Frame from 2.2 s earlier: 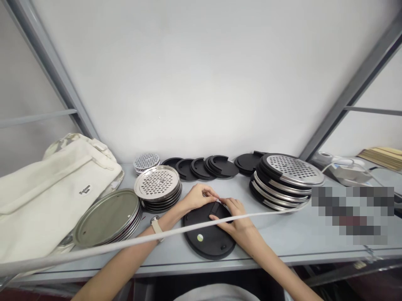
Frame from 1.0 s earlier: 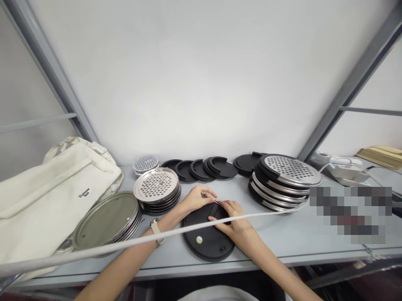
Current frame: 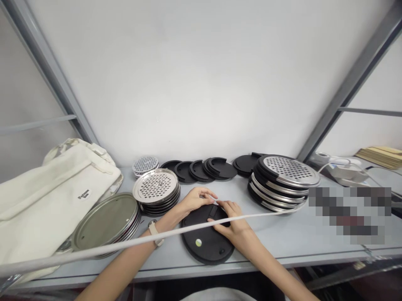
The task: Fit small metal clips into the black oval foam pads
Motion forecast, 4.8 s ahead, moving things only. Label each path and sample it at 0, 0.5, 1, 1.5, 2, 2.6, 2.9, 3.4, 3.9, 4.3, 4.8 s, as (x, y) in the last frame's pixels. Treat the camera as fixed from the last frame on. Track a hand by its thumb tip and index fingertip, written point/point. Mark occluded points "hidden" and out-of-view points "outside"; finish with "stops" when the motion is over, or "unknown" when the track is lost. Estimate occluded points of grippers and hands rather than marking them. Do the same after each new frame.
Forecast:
left hand: (217, 201)/(217, 198) (216, 202)/(218, 199) (216, 202)/(217, 199) (217, 202)/(217, 199) (217, 202)/(217, 199) (216, 202)/(217, 200) (217, 202)/(217, 199) (219, 202)/(218, 199) (217, 202)/(217, 203) (223, 212)/(219, 204) (216, 207)/(220, 206)
right hand: (214, 219)/(215, 203) (214, 219)/(214, 204) (214, 219)/(214, 204) (214, 219)/(214, 204) (213, 220)/(214, 203) (213, 219)/(214, 204) (213, 220)/(214, 206) (222, 207)/(218, 204) (224, 207)/(220, 206) stops

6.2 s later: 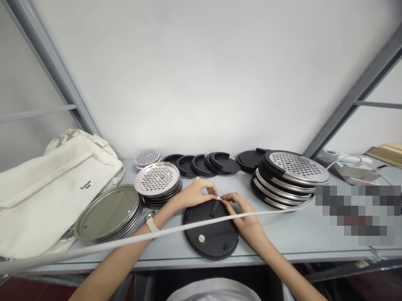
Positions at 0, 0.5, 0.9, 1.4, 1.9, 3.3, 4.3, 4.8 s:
black round pad with perforated metal plate: (211, 229) (211, 230) (211, 230) (211, 229) (211, 229) (206, 233) (217, 220) (216, 217)
small metal clip: (219, 198) (219, 199) (219, 199) (219, 199) (219, 199) (220, 203) (228, 197) (219, 189)
left hand: (215, 197)/(217, 198) (216, 195)/(219, 199) (217, 195)/(219, 198) (216, 196)/(219, 199) (215, 197)/(218, 201) (218, 197)/(219, 194) (229, 205)/(221, 204) (218, 188)/(220, 189)
right hand: (226, 202)/(223, 201) (227, 202)/(222, 201) (227, 202)/(223, 201) (226, 203)/(222, 202) (226, 203)/(222, 202) (226, 205)/(224, 205) (234, 200)/(231, 198) (225, 191)/(221, 190)

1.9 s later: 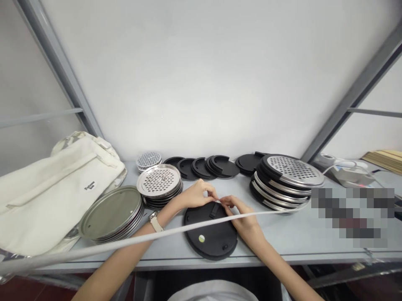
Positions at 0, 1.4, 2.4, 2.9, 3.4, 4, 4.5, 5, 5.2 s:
black round pad with perforated metal plate: (211, 230) (206, 234) (217, 221) stops
small metal clip: (219, 201) (219, 204) (227, 199) (218, 191) stops
left hand: (215, 199)/(218, 203) (218, 198)/(218, 196) (228, 207)/(221, 206) (217, 190)/(219, 191) (216, 190)/(219, 192) (215, 192)/(217, 194) stops
right hand: (225, 205)/(221, 204) (225, 207)/(223, 207) (233, 202)/(230, 200) (224, 193)/(221, 192) (226, 196)/(223, 196) (226, 197)/(222, 196) stops

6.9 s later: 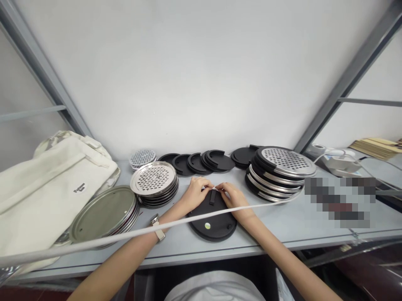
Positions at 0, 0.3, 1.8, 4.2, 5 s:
black round pad with perforated metal plate: (212, 215) (212, 215) (213, 215) (221, 173) (265, 163)
small metal clip: (215, 188) (215, 188) (286, 209) hidden hidden
left hand: (212, 187)/(215, 190) (211, 186)/(218, 188) (210, 187)/(215, 190) (203, 170)/(215, 179) (207, 177)/(218, 190)
right hand: (221, 191)/(217, 192) (222, 191)/(218, 192) (292, 214)/(287, 211) (223, 158)/(229, 156) unknown

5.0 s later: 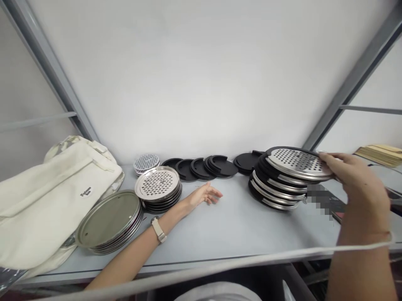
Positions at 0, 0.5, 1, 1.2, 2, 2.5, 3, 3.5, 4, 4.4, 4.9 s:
black round pad with perforated metal plate: (268, 169) (295, 163) stops
olive-green round metal tray: (109, 217) (109, 217) (109, 217) (109, 217) (109, 217) (109, 217) (109, 217) (109, 217) (109, 217) (109, 217) (130, 210)
left hand: (210, 183)/(221, 197) (213, 183)/(222, 200) (218, 201)/(222, 207) (204, 217)/(207, 220) (133, 225)/(129, 222) (144, 217)/(140, 210) (167, 196)/(168, 196) (162, 193)/(165, 188) (160, 195)/(162, 188) (157, 197)/(161, 188) unknown

